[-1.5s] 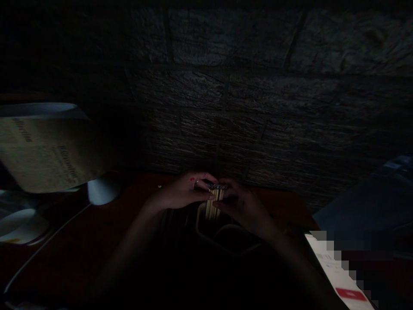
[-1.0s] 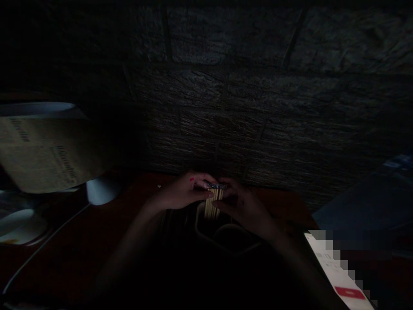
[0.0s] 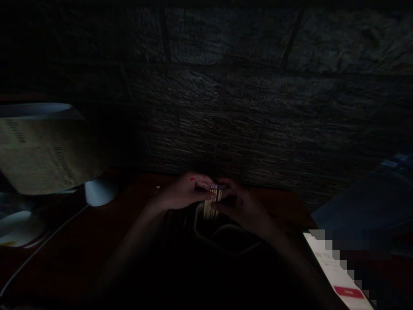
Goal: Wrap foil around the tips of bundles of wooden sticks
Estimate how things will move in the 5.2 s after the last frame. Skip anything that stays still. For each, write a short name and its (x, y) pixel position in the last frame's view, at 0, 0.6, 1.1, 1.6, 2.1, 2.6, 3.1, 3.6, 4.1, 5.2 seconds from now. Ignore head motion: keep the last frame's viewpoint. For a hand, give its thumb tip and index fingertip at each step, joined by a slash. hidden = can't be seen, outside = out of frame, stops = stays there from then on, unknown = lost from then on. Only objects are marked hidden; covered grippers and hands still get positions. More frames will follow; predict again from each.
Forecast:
left hand: (217, 197)/(219, 193) (217, 197)/(219, 193) (218, 198)/(220, 194) (219, 197)/(220, 196) (220, 198)/(219, 198) (219, 199)/(218, 197) (219, 199)/(217, 197) (213, 201)/(215, 196) (215, 198)/(214, 199) (205, 202)/(206, 203)
right hand: (214, 206)/(215, 181) (220, 204)/(217, 185) (219, 203)/(216, 188) (219, 202)/(217, 199) (222, 195)/(222, 187) (221, 197)/(216, 193) (221, 198)/(215, 193) (217, 200)/(219, 178) (216, 202)/(214, 198) (214, 205)/(210, 198)

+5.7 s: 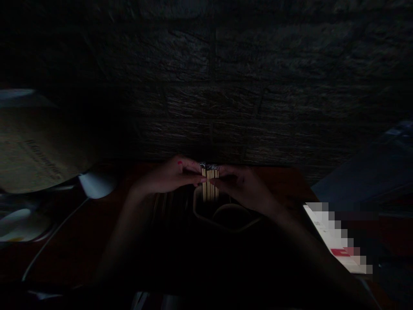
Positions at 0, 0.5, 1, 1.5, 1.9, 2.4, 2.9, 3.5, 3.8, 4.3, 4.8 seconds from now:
left hand: (207, 181)/(210, 183) (208, 185)/(207, 186) (207, 185)/(208, 185) (209, 179)/(212, 171) (214, 179)/(217, 168) (215, 178)/(218, 171) (216, 179)/(218, 172) (216, 181)/(219, 171) (215, 182)/(219, 171) (215, 183)/(218, 173) (216, 182)/(218, 174)
right hand: (212, 181)/(210, 181) (213, 182)/(210, 182) (213, 183)/(209, 182) (220, 185)/(215, 178) (221, 184)/(215, 179) (219, 184)/(214, 178) (221, 183)/(217, 178) (223, 180)/(220, 176) (232, 174)/(230, 173) (225, 177)/(221, 177) (222, 180)/(218, 181)

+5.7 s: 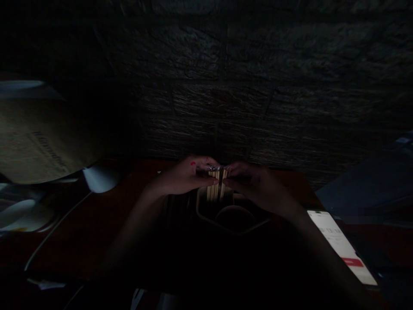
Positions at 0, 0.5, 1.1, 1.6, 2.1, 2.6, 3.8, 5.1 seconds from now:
right hand: (225, 182)/(222, 178) (225, 183)/(219, 178) (222, 182)/(217, 180) (220, 183)/(216, 180) (219, 184)/(215, 182) (224, 181)/(222, 178) (218, 186)/(218, 176) (218, 186)/(219, 172)

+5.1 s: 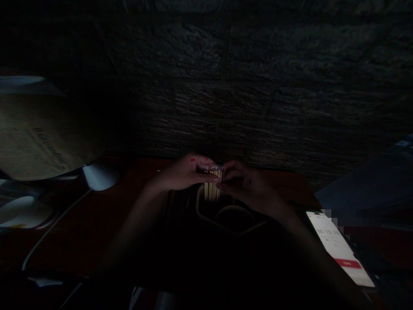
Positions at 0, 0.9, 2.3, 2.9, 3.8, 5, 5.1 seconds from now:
left hand: (220, 181)/(221, 177) (213, 185)/(215, 183) (215, 182)/(218, 176) stops
right hand: (219, 186)/(220, 172) (215, 188)/(216, 166) (221, 188)/(218, 167) (224, 185)/(220, 172) (233, 177)/(229, 176) (226, 182)/(221, 181) (229, 182)/(223, 178)

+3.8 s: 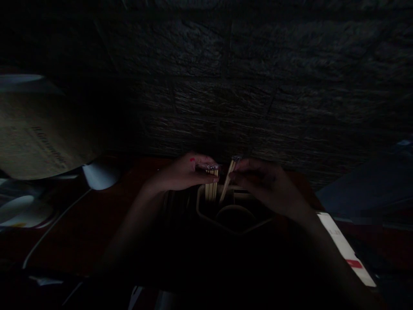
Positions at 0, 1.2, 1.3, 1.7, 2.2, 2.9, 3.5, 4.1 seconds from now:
right hand: (234, 176)/(230, 176) (227, 182)/(221, 180) (229, 181)/(224, 177) (227, 182)/(221, 181) (223, 183)/(218, 182) (222, 184)/(219, 182) (220, 186)/(217, 172) (222, 184)/(218, 173)

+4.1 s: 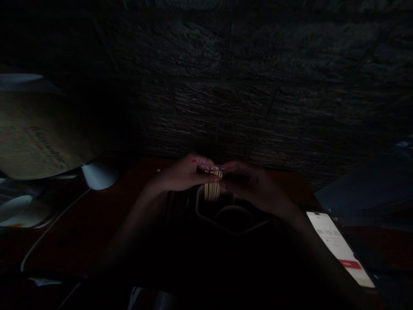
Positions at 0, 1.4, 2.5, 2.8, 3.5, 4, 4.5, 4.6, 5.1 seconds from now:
left hand: (221, 181)/(221, 179) (213, 180)/(217, 175) (215, 176)/(217, 167) (218, 176)/(221, 167) stops
right hand: (222, 185)/(218, 174) (217, 182)/(215, 170) (224, 187)/(222, 169) (226, 184)/(222, 180) (228, 181)/(223, 178) (240, 174)/(238, 170) (233, 176)/(232, 170) (229, 179)/(226, 172) (222, 183)/(218, 180)

